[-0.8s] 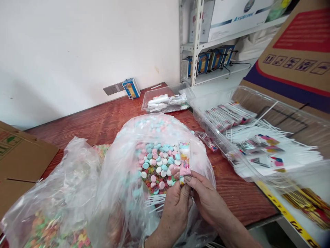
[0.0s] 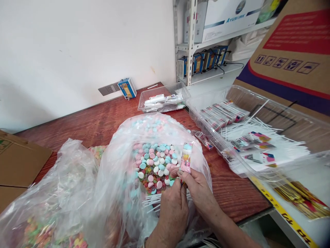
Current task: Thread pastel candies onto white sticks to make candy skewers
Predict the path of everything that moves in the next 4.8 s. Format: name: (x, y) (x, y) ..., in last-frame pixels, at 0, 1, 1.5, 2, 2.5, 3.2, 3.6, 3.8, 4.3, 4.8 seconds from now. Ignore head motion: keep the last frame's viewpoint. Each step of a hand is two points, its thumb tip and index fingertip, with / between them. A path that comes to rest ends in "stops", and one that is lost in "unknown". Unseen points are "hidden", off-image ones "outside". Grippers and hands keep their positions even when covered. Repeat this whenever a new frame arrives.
wrapped candy skewer: (186, 161) (184, 163) (188, 161) (192, 164) (192, 166) (187, 161) (189, 162) (190, 162) (190, 164) (185, 161)
left hand: (185, 184)/(190, 185) (180, 178)/(185, 184) (181, 184)/(181, 174) (179, 175)/(182, 178) (184, 179)/(184, 177) (178, 176)/(183, 179) (185, 178)/(187, 184) (185, 182)/(186, 192) (188, 190)/(194, 193) (181, 187)/(185, 194)
right hand: (178, 170)/(170, 170) (177, 178)/(168, 173) (181, 175)/(172, 169) (180, 176)/(170, 165) unknown

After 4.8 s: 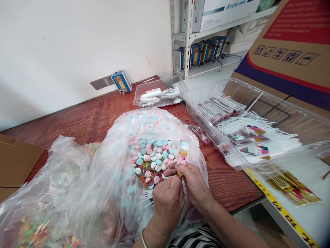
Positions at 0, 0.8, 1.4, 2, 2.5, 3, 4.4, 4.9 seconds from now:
wrapped candy skewer: (183, 156) (216, 159) (207, 158) (211, 153) stops
left hand: (178, 182)/(183, 188) (174, 178)/(174, 175) (164, 183)/(163, 181) (166, 190)/(167, 194) (164, 188)/(165, 193) (167, 183)/(163, 195) (179, 170)/(176, 191) (186, 186)/(180, 201)
right hand: (175, 164)/(170, 166) (213, 164)/(212, 162) (215, 179)/(213, 179) (181, 186)/(179, 189) (178, 188)/(177, 191) (182, 179)/(187, 194) (182, 181)/(173, 170) unknown

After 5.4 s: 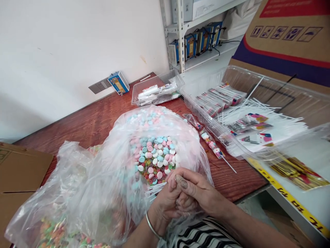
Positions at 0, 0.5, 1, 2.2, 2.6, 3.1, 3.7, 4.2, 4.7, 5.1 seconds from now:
white stick: hidden hidden hidden hidden hidden (161, 186) (154, 180) (154, 184) (176, 156) (165, 156)
left hand: (180, 176)/(178, 201) (181, 176)/(180, 201) (197, 183)/(195, 204) (184, 167)/(188, 180) (149, 171)/(153, 182) (122, 180)/(137, 179) (146, 180)/(149, 175) (142, 188)/(144, 183) (154, 167)/(158, 164) (160, 165)/(160, 164)
right hand: (179, 180)/(172, 187) (182, 174)/(173, 185) (188, 170)/(190, 193) (182, 182)/(174, 164) (181, 180)/(189, 188) (169, 186)/(168, 187) (169, 182)/(165, 183) (169, 177)/(164, 177) (179, 161)/(176, 159) (167, 159)/(162, 158)

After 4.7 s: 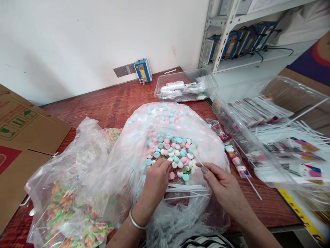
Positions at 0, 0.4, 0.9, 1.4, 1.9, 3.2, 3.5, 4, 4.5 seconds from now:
white stick: (199, 162) (184, 159) (193, 162) (194, 166) (195, 165) (181, 176) (183, 180) (186, 176) (176, 176)
blue and white marshmallow: hidden hidden (181, 166) (182, 166) (180, 166) (173, 162) (179, 171) (181, 172) (173, 171)
left hand: (169, 166)/(174, 164) (175, 165)/(174, 164) (176, 161)/(172, 162) (182, 167)/(183, 160) (183, 169)/(180, 163) (176, 165)/(174, 161) (180, 176)/(181, 169) (163, 163)/(165, 158) (161, 163)/(164, 160)
right hand: (202, 169)/(197, 165) (185, 162)/(179, 159) (183, 163)/(183, 164) (185, 168)/(185, 169) (187, 166)/(182, 165) (185, 183)/(178, 188) (186, 184)/(182, 193) (186, 177)/(189, 189) (177, 176)/(178, 185)

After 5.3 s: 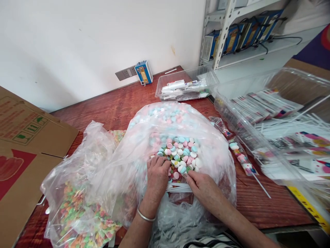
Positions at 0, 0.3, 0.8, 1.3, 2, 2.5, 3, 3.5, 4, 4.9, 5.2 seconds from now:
white stick: (186, 174) (184, 176) (185, 175) (189, 176) (188, 172) (196, 166) (197, 164) (192, 178) (192, 177) (187, 175) (185, 176)
blue and white marshmallow: (182, 169) (180, 172) (181, 171) (186, 172) (184, 168) (191, 154) (193, 152) (187, 173) (187, 173) (183, 171) (179, 170)
yellow gummy candy: hidden hidden (174, 167) (183, 168) (181, 164) (190, 150) (192, 148) (183, 168) (184, 169) (182, 168) (176, 167)
pink and white marshmallow: hidden hidden hidden hidden (169, 154) (184, 163) (186, 164) (174, 156) (177, 158) (180, 165) (172, 162)
left hand: (171, 165)/(172, 165) (167, 163)/(168, 163) (174, 163)/(172, 162) (183, 165)/(189, 165) (170, 154)/(169, 152) (185, 166)/(184, 159) (191, 169)/(188, 159) (177, 158)/(173, 152) (179, 161)/(177, 155) (178, 169)/(181, 163) (166, 159)/(170, 158)
right hand: (187, 175)/(188, 185) (185, 178)/(187, 189) (186, 178)/(184, 185) (187, 175)/(183, 180) (188, 174)/(188, 183) (187, 164)/(187, 164) (188, 162)/(188, 163) (192, 181)/(193, 192) (191, 179)/(186, 187) (184, 173)/(183, 181) (187, 179)/(186, 187)

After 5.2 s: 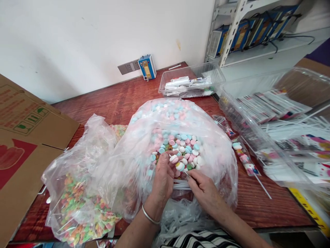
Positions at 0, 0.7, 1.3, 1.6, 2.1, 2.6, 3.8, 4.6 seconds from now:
white stick: (187, 174) (187, 174) (184, 178) (184, 179) (183, 181) (184, 181) (192, 177) (190, 179)
blue and white marshmallow: (180, 167) (183, 170) (179, 175) (179, 176) (179, 178) (180, 177) (187, 174) (187, 174)
yellow gummy candy: (178, 164) (177, 168) (176, 172) (176, 172) (176, 173) (177, 173) (184, 169) (183, 170)
pink and white marshmallow: (174, 159) (176, 164) (172, 167) (172, 168) (172, 169) (173, 169) (179, 165) (180, 164)
green gummy candy: hidden hidden (163, 161) (165, 162) (167, 163) (169, 164) (173, 158) (178, 157)
left hand: (168, 155)/(172, 154) (177, 162)/(179, 160) (162, 162)/(162, 161) (166, 164)/(164, 163) (168, 165)/(167, 164) (168, 166)/(169, 165) (172, 156)/(173, 156) (175, 156)/(181, 159)
right hand: (189, 176)/(187, 184) (188, 177)/(184, 180) (187, 182)/(185, 189) (187, 182)/(183, 188) (186, 184)/(182, 188) (186, 183)/(182, 188) (193, 180)/(191, 188) (191, 181)/(187, 187)

